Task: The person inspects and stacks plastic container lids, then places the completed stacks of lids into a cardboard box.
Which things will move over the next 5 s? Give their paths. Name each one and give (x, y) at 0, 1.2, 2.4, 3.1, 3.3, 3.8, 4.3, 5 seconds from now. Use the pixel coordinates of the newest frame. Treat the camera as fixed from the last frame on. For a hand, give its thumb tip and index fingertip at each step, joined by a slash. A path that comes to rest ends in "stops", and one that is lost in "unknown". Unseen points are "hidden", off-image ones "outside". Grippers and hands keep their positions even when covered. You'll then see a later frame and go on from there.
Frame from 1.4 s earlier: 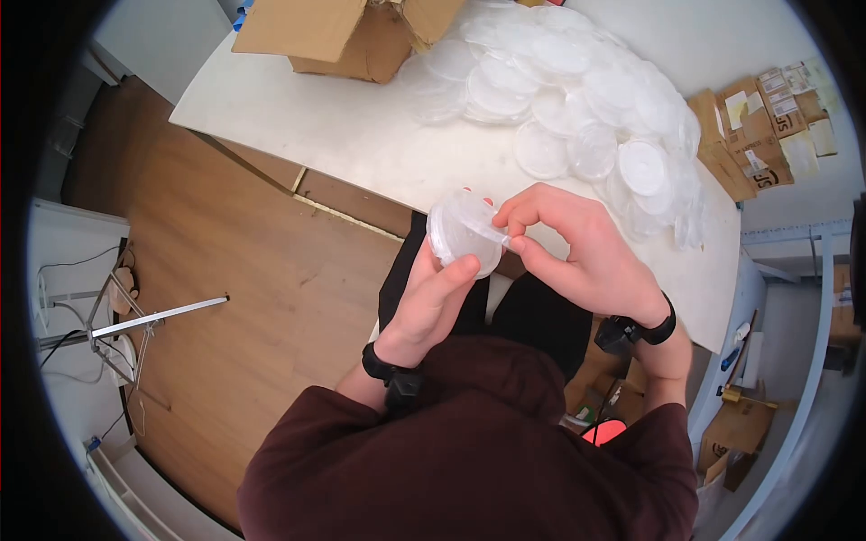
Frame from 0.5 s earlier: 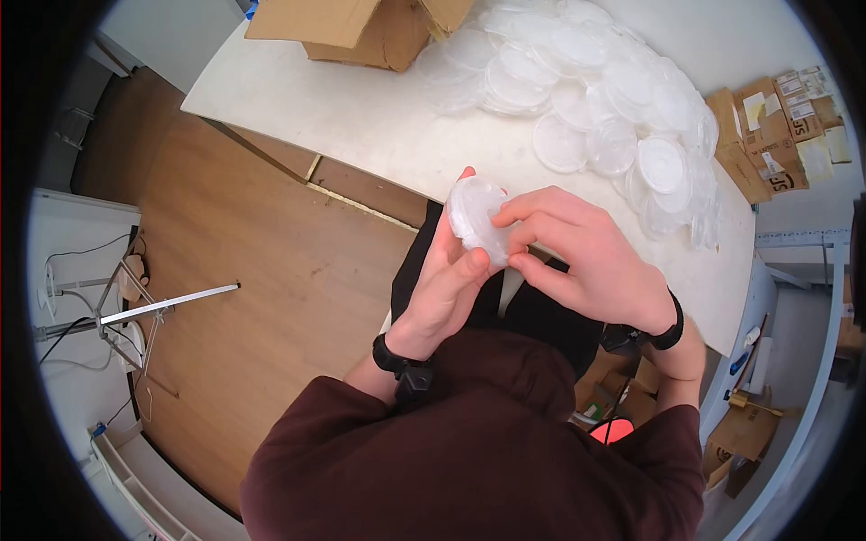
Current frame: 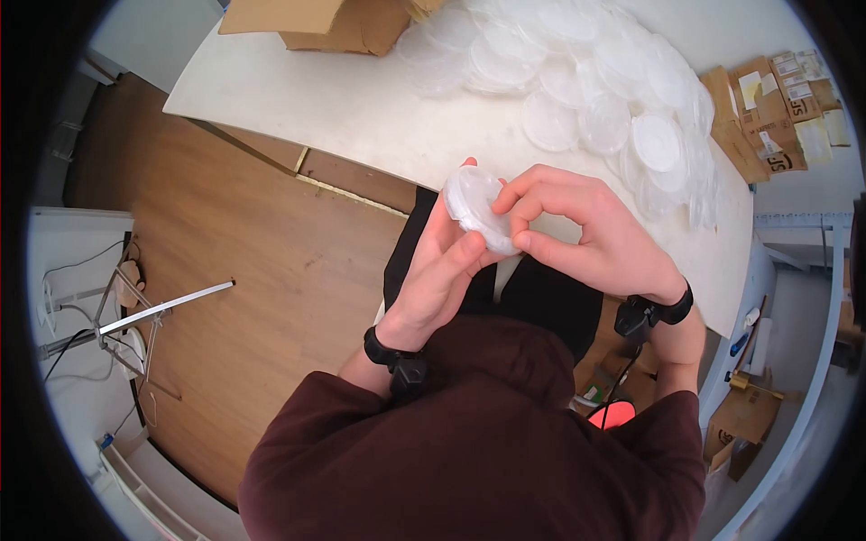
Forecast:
stack of clear plastic lids: (479, 211) (463, 195) (471, 206) (454, 197) (449, 191) (467, 205) (466, 206) (443, 197)
left hand: (476, 229)/(472, 166) (435, 203)/(450, 157) (468, 227)/(452, 159) (430, 212)/(442, 153) (435, 208)/(430, 152) (489, 247)/(444, 155) (492, 239)/(421, 157) (391, 189)/(438, 151)
right hand: (524, 238)/(528, 231) (516, 176)/(512, 145) (518, 229)/(517, 230) (551, 35)/(560, 16) (484, 234)/(480, 196) (507, 247)/(514, 235) (510, 237)/(508, 235) (586, 127)/(586, 118)

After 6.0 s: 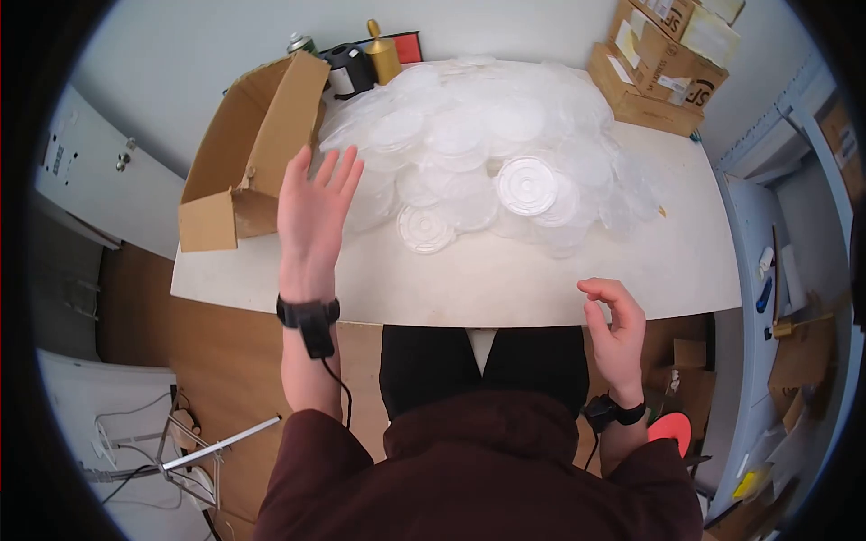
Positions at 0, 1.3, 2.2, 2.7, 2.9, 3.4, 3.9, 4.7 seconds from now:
left hand: (301, 150)/(319, 144) (475, 464)/(558, 461) outside unknown
right hand: (583, 304)/(580, 285) (596, 274)/(601, 266) (603, 275)/(605, 272) stops

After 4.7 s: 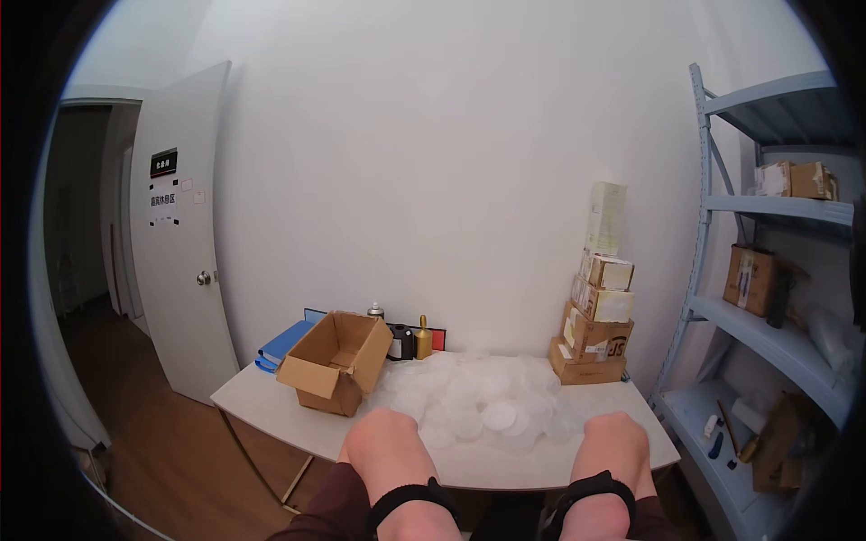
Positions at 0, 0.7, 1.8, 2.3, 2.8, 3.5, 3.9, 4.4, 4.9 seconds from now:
right hand: (615, 485)/(753, 508) outside/(619, 493) (512, 515)/(529, 498) stops

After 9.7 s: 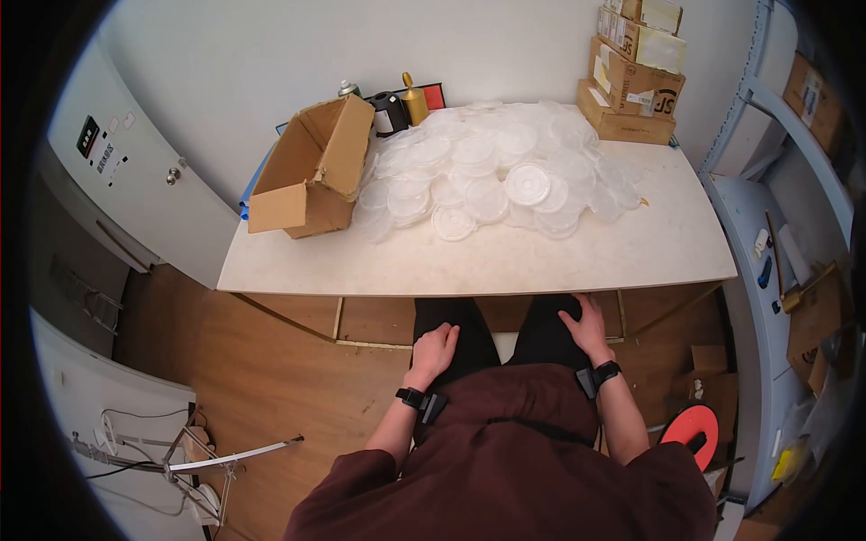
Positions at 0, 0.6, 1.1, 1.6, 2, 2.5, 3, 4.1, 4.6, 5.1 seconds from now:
left hand: (457, 327)/(449, 336) (457, 327)/(449, 336) (456, 327)/(449, 337) (457, 327)/(449, 336) (456, 327)/(449, 336) (456, 327)/(449, 336) (457, 327)/(449, 336) outside unknown

